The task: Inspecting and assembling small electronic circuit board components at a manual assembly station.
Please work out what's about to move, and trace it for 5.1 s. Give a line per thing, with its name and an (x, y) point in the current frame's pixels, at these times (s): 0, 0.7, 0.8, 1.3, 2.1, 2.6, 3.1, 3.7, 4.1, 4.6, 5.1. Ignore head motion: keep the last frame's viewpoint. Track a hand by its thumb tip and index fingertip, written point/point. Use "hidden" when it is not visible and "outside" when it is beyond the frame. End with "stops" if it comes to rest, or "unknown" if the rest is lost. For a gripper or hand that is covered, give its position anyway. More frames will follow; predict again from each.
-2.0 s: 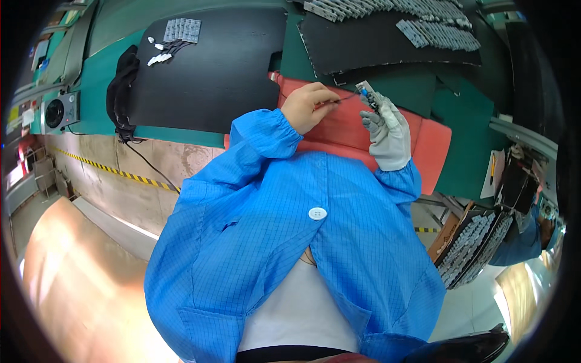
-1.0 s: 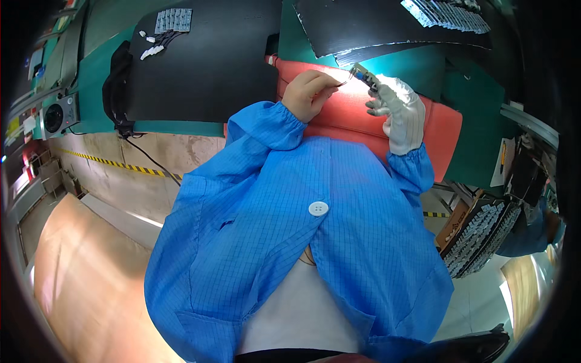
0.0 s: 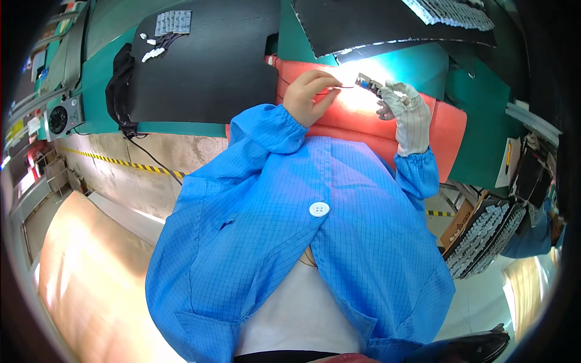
small LED circuit board with wire lead: (370, 85) (218, 27) (208, 25) (191, 23) stops
bunch of wired LED circuit boards: (428, 11) (428, 11) (428, 11) (428, 11) (428, 11) (429, 11) (427, 10) (408, 19) (420, 17) (414, 19) (361, 28)
left hand: (336, 90)/(340, 82) (206, 40)/(209, 33) (192, 40)/(193, 35) (247, 56)/(244, 50) (251, 59)/(251, 50) stops
right hand: (387, 91)/(386, 83) (409, 79)/(393, 78) (409, 80)/(394, 78) (428, 31)/(450, 26) (419, 15)/(442, 12) (418, 20)/(446, 12) (416, 18)/(439, 10) (400, 31)/(417, 16) (406, 26)/(426, 19) (403, 31)/(420, 20) (358, 40)/(374, 25)

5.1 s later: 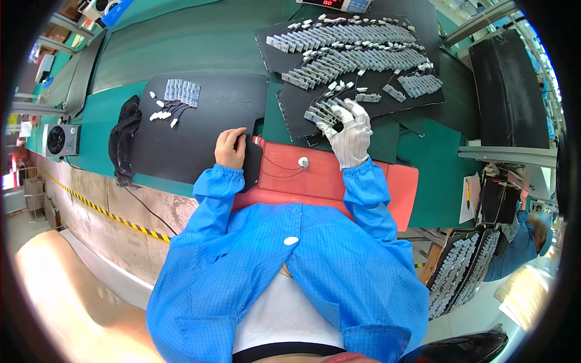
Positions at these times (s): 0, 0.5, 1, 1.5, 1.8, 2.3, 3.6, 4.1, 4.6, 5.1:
small LED circuit board with wire lead: hidden hidden (343, 118) (333, 139) (336, 146) (330, 165) (382, 149) (408, 161) (408, 164) (398, 162)
dark sunglasses: hidden hidden hidden hidden hidden hidden hidden hidden (390, 282) (355, 282)
left hand: (242, 134)/(242, 128) (281, 136)/(285, 126) (314, 127)/(316, 115) (307, 149)/(309, 143) (305, 151)/(307, 144) (305, 160)/(308, 154) (308, 153)/(316, 142) (233, 330)/(260, 327) (282, 319)/(292, 330) (260, 312)/(265, 309)
right hand: (324, 123)/(336, 109) (333, 119)/(337, 115) (352, 121)/(347, 116) (348, 146)/(337, 142) (352, 153)/(340, 146) (336, 178)/(343, 162) (384, 166)/(390, 157) (403, 176)/(420, 171) (404, 180)/(424, 172) (396, 180)/(418, 168)

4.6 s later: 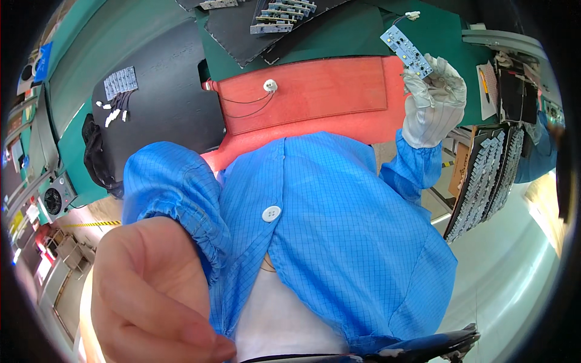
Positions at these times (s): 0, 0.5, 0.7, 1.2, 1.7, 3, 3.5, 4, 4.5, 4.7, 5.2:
small LED circuit board with wire lead: (406, 51) (392, 51) (395, 55) (391, 49) (375, 50) (331, 86) (329, 90) (379, 132) (469, 259) (456, 291) (396, 327)
dark sunglasses: (381, 352) (326, 339) (314, 262) (156, 94) stops
left hand: outside (219, 338)/(223, 334) (214, 284)/(223, 279) (173, 147)/(168, 138) (179, 130)/(175, 122) (300, 99)/(296, 67) (300, 95)/(299, 68) (343, 140)/(352, 112) (454, 157)/(458, 154) (473, 122)/(473, 119) (466, 95)/(469, 86)
right hand: (408, 74)/(432, 60) (396, 76)/(422, 55) (401, 78)/(423, 57) (400, 75)/(425, 47) (382, 75)/(414, 44) (349, 121)/(373, 71) (348, 119)/(370, 82) (385, 159)/(416, 137) (470, 272)/(479, 257) (453, 306)/(460, 296) (398, 330)/(406, 327)

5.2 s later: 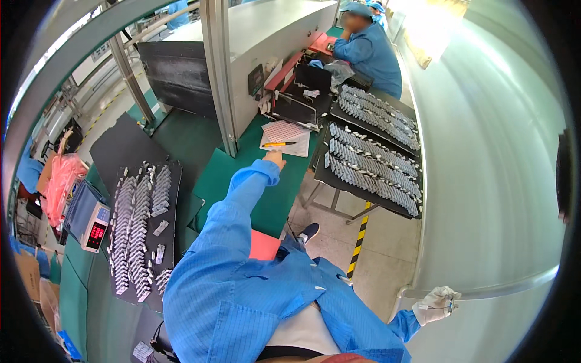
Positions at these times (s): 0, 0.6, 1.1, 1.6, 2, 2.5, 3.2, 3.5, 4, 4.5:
small LED circuit board with wire lead: (450, 305) (455, 274) (445, 270) (440, 267) (438, 266) (414, 240) (374, 234) (367, 240) (362, 239) (355, 237)
small red arrow sticker: hidden hidden hidden hidden hidden (295, 126) hidden hidden hidden (353, 224)
left hand: (284, 161)/(280, 153) (270, 130)/(271, 127) (270, 128)/(270, 127) (269, 129)/(267, 127) (269, 128)/(268, 126) (295, 126)/(295, 125) (360, 218)/(365, 213) (354, 225)/(361, 219) (352, 225)/(361, 220) (334, 227)/(353, 222)
right hand: (454, 304)/(459, 292) (462, 271)/(465, 259) (454, 267)/(455, 255) (448, 269)/(452, 254) (446, 267)/(447, 254) (424, 232)/(416, 225) (381, 213)/(363, 209) (372, 220)/(358, 213) (370, 222)/(356, 213) (366, 221)/(355, 212)

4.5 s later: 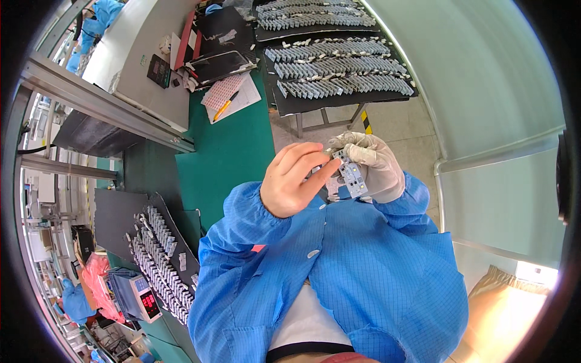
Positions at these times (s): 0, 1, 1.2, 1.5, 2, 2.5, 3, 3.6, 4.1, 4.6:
small LED circuit board with wire lead: (350, 173) (343, 178) (344, 178) (341, 184) (335, 180) (335, 182) (307, 104) hidden hidden hidden
small red arrow sticker: (339, 161) (331, 167) (331, 167) (331, 173) (328, 170) (327, 173) hidden hidden hidden hidden
left hand: (320, 174)/(336, 162) (323, 171)/(326, 161) (322, 170)/(324, 162) (324, 173)/(324, 165) (325, 171)/(318, 167) (326, 175)/(319, 173) (305, 197)/(299, 193) (307, 252)/(303, 247) (272, 332)/(268, 332) (274, 359)/(271, 361)
right hand: (353, 148)/(335, 142) (346, 155)/(330, 152) (346, 157)/(330, 155) (343, 161)/(328, 158) (341, 162)/(330, 156) (338, 165)/(328, 163) (315, 92)/(313, 92) (311, 185)/(308, 178) (260, 241)/(258, 233) (238, 294)/(235, 290)

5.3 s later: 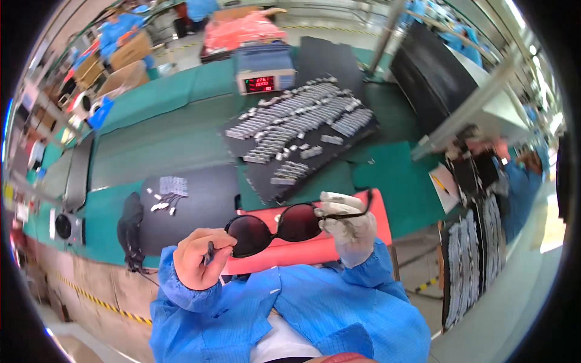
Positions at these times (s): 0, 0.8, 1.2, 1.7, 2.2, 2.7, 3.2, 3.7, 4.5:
small LED circuit board with wire lead: (282, 181) (282, 181) (282, 181) (292, 212) (304, 211) (304, 221) (305, 214) (307, 210) (203, 192)
left hand: (230, 248)/(223, 241) (180, 344)/(172, 362) (208, 259)/(205, 250) (275, 211)/(278, 199) (285, 219)/(284, 214) (285, 220)/(284, 216) (287, 223)/(286, 217) (285, 222)/(286, 215) (201, 202)/(201, 199)
right hand: (328, 219)/(325, 209) (435, 298)/(460, 297) (288, 186)/(288, 173) (290, 215)/(285, 206) (306, 218)/(304, 206) (313, 223)/(312, 211) (311, 207)/(312, 211) (314, 204)/(316, 205) (298, 177)/(302, 169)

